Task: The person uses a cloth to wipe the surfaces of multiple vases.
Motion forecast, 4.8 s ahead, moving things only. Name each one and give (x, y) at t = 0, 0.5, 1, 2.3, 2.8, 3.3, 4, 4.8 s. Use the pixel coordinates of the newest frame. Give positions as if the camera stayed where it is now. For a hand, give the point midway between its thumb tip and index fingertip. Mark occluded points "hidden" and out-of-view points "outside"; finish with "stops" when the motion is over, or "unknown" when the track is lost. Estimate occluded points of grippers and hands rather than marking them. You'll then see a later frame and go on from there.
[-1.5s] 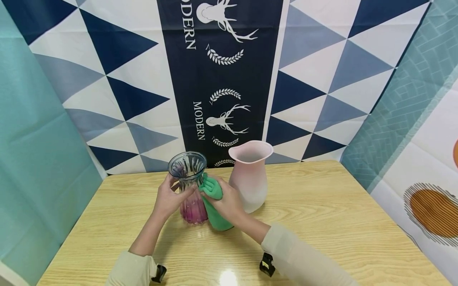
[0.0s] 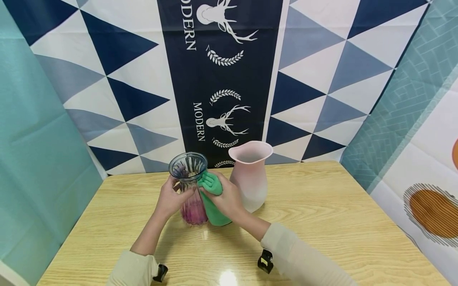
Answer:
green cloth: (213, 200) (214, 206) (218, 213) (214, 203) (218, 212) (216, 207) (213, 202) (218, 213)
right hand: (212, 180) (213, 187) (215, 192) (212, 184) (215, 192) (214, 188) (211, 182) (215, 193)

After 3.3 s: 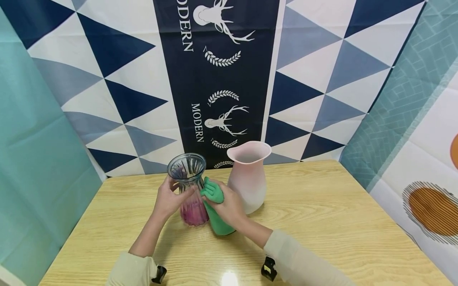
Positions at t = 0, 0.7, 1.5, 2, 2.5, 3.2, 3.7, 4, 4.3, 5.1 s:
green cloth: (215, 208) (212, 203) (217, 214) (212, 199) (211, 198) (215, 210) (216, 208) (213, 200) (212, 199) (216, 208)
right hand: (213, 189) (210, 183) (214, 193) (212, 181) (211, 180) (212, 190) (213, 190) (213, 182) (211, 180) (213, 191)

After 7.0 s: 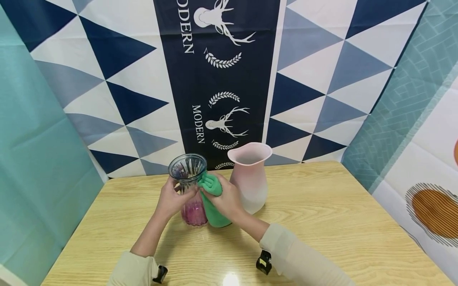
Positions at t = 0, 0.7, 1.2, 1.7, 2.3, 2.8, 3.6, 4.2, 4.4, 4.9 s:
green cloth: (213, 201) (216, 209) (218, 214) (220, 219) (214, 199) (212, 201) (218, 216) (213, 200) (213, 202) (215, 208)
right hand: (212, 182) (214, 191) (214, 194) (216, 198) (214, 180) (212, 182) (216, 197) (213, 182) (212, 182) (213, 189)

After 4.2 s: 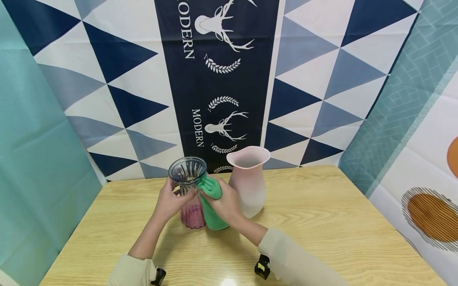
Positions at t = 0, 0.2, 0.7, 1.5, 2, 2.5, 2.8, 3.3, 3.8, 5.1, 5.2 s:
green cloth: (212, 203) (212, 205) (214, 211) (216, 212) (211, 202) (212, 207) (214, 213) (216, 217) (214, 205) (215, 212) (216, 214)
right hand: (212, 185) (211, 185) (212, 193) (214, 193) (212, 183) (211, 188) (212, 194) (214, 198) (214, 186) (213, 192) (213, 195)

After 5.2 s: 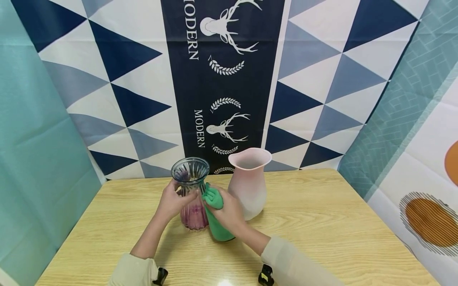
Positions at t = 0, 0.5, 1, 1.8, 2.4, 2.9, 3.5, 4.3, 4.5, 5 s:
green cloth: (217, 214) (218, 222) (215, 209) (215, 208) (218, 218) (220, 223) (215, 204) (216, 211) (217, 214) (219, 223)
right hand: (214, 195) (216, 202) (215, 190) (215, 189) (216, 199) (217, 203) (217, 184) (215, 192) (216, 194) (217, 202)

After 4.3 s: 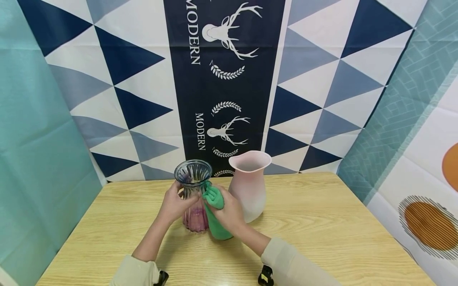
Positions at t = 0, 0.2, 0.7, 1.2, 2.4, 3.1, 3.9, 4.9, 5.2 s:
green cloth: (216, 213) (217, 216) (219, 225) (220, 221) (215, 210) (220, 224) (233, 218) (277, 206) (287, 199)
left hand: (202, 186) (202, 186) (203, 185) (201, 183) (202, 186) (201, 185) (191, 186) (214, 199) (224, 196)
right hand: (215, 194) (216, 196) (217, 205) (218, 199) (215, 191) (217, 202) (233, 195) (281, 185) (294, 177)

